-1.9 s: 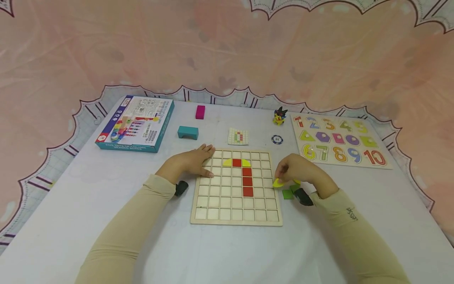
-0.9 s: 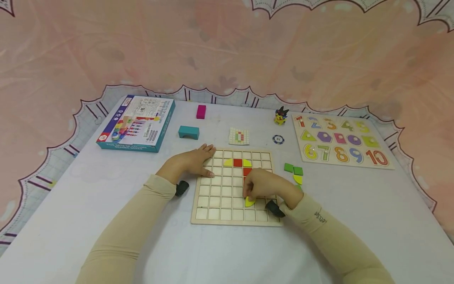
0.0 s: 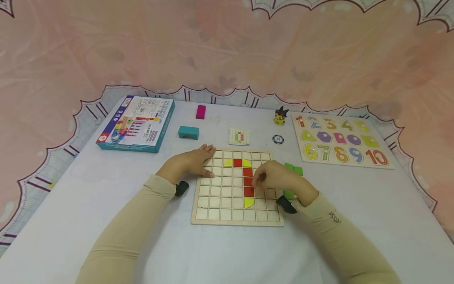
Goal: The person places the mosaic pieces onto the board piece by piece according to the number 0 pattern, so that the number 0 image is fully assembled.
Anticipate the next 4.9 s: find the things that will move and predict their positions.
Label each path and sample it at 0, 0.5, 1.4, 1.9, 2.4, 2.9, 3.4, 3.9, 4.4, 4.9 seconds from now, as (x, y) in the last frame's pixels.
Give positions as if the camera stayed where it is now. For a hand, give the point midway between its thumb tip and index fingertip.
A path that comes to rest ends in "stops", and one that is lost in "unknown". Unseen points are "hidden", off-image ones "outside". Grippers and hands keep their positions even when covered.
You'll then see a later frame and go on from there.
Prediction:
green square tile: (297, 189) (297, 189) (297, 189) (297, 191) (296, 189) (274, 189) (247, 194) (238, 199) stops
right hand: (251, 188) (281, 179) (291, 190) (291, 191) (291, 184) (270, 185) (242, 191) (232, 196) (232, 199) (247, 188)

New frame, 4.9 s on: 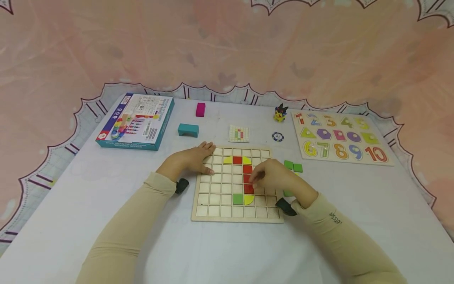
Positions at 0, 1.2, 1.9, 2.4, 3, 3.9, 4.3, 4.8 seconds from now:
yellow quarter-circle tile: hidden (293, 176) (293, 177) (287, 177) (259, 180) (231, 196) (227, 197) (227, 200)
right hand: (247, 185) (287, 175) (286, 177) (282, 174) (253, 177) (224, 194) (220, 196) (221, 198)

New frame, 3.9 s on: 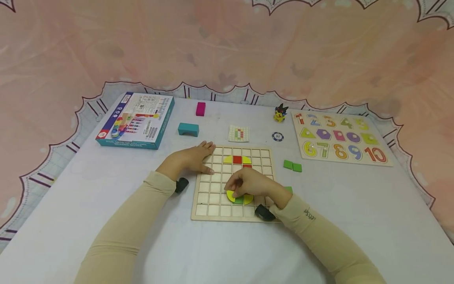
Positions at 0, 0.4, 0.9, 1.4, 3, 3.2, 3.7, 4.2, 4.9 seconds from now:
green square tile: (289, 190) (289, 190) (289, 190) hidden (287, 192) (287, 191) (279, 183) (252, 174) (227, 167)
right hand: (224, 193) (220, 195) (221, 197) (232, 185) (282, 191) (283, 188) (275, 179) (248, 171) (222, 164)

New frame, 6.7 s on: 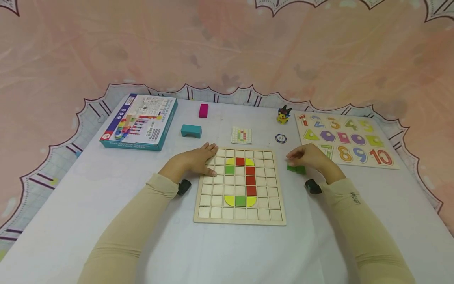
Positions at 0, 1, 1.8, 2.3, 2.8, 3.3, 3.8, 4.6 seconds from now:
green square tile: (292, 167) (291, 166) (271, 168) (243, 173) (230, 180) stops
right hand: (283, 161) (283, 165) (265, 163) (237, 169) (224, 176) (223, 178) (232, 172) (287, 168)

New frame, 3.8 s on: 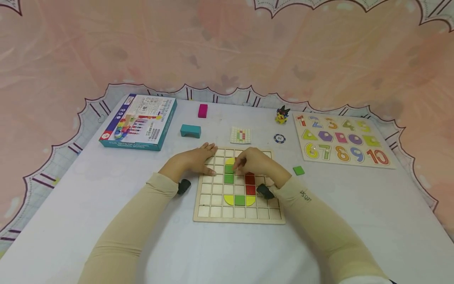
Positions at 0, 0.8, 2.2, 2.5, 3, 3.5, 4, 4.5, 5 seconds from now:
green square tile: (299, 170) (299, 170) (298, 174) (292, 173) (268, 175) (241, 180) (229, 187) stops
right hand: (231, 171) (286, 167) (291, 173) (287, 170) (263, 171) (235, 177) (223, 183) (223, 186) (229, 181)

